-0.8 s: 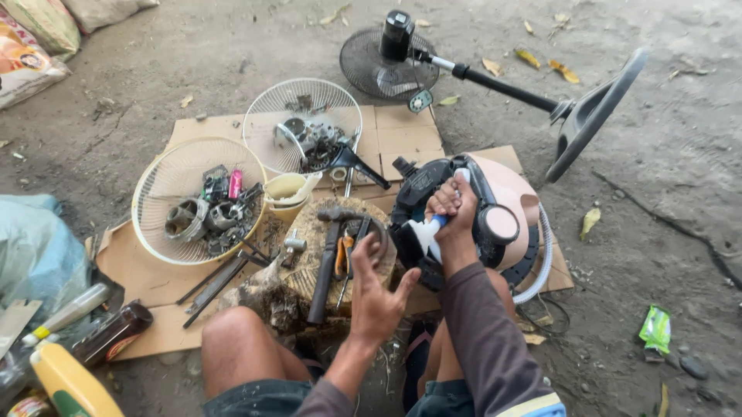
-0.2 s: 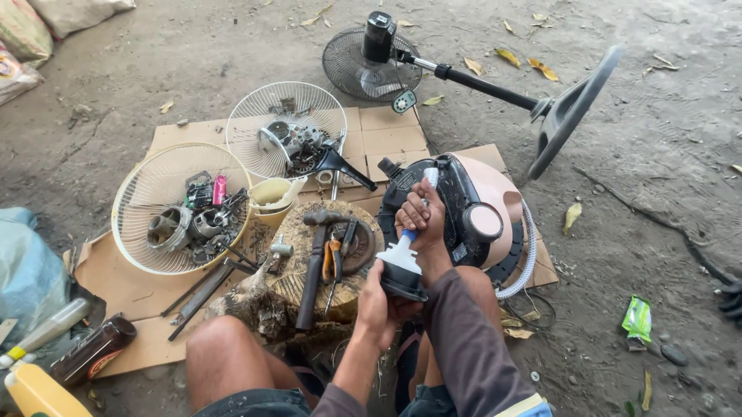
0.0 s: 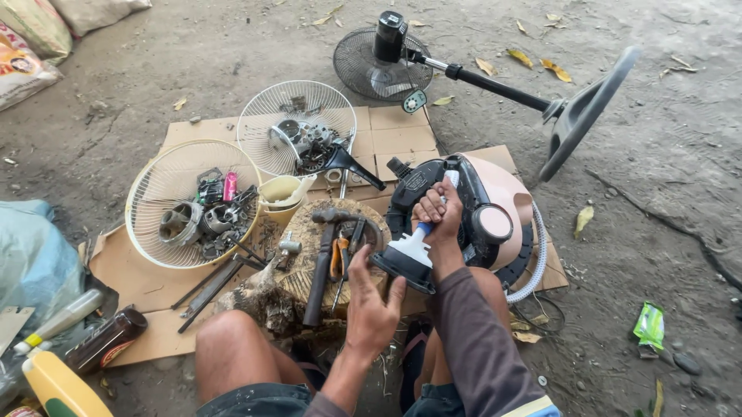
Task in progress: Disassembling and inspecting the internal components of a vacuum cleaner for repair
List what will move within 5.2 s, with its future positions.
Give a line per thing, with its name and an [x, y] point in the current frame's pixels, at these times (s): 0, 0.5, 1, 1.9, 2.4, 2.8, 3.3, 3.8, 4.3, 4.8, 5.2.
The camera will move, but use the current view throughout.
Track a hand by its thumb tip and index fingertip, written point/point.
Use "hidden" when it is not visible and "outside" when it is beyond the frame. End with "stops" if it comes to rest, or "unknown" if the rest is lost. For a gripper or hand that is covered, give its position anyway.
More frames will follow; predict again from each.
black and white nozzle head: [406, 261] [420, 265] [398, 237] [402, 261] [412, 257] [397, 261] [414, 246] [416, 254] [409, 249] [415, 253] [404, 262]
left hand: [400, 276]/[366, 246] [434, 288]/[407, 246] [407, 254]/[400, 230] [378, 247]/[385, 262] [392, 265]/[404, 241] [406, 264]/[401, 261] [429, 285]/[411, 224] [426, 274]/[416, 226] [418, 257]/[380, 226] [405, 266]/[410, 237] [406, 266]/[397, 264]
right hand: [447, 177]/[443, 192] [443, 178]/[442, 190] [437, 176]/[428, 189] [430, 173]/[434, 195] [434, 180]/[437, 197] [427, 178]/[432, 195] [451, 175]/[452, 192] [453, 175]/[451, 192] [458, 172]/[455, 189] [453, 173]/[451, 190] [425, 181]/[432, 196]

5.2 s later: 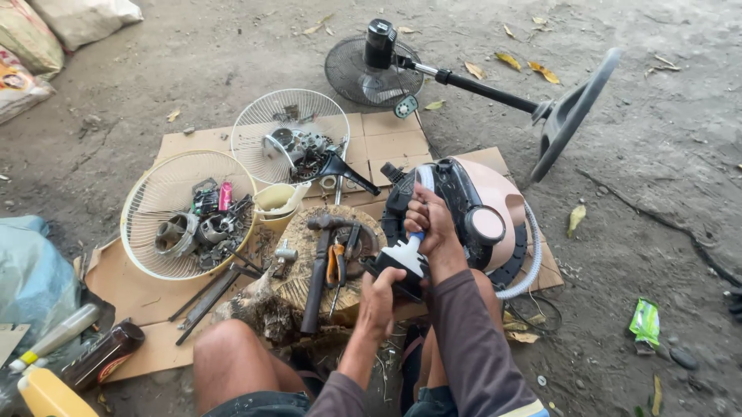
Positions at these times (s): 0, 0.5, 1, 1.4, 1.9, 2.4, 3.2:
black and white nozzle head: [399, 264] [409, 270] [396, 274] [389, 337] [367, 270] [369, 249] [365, 245]
white braided hose with blue connector: [422, 208] [421, 213] [416, 214] [463, 204] [423, 224] [417, 285] [411, 293]
left hand: [401, 268]/[392, 266] [403, 285]/[411, 256] [402, 285]/[401, 264] [380, 338]/[393, 312] [370, 289]/[356, 258] [372, 246]/[356, 233] [352, 251]/[345, 226]
right hand: [419, 184]/[425, 198] [413, 190]/[421, 203] [413, 188]/[418, 201] [463, 175]/[471, 189] [416, 209]/[413, 212] [387, 227]/[387, 235] [378, 234]/[374, 232]

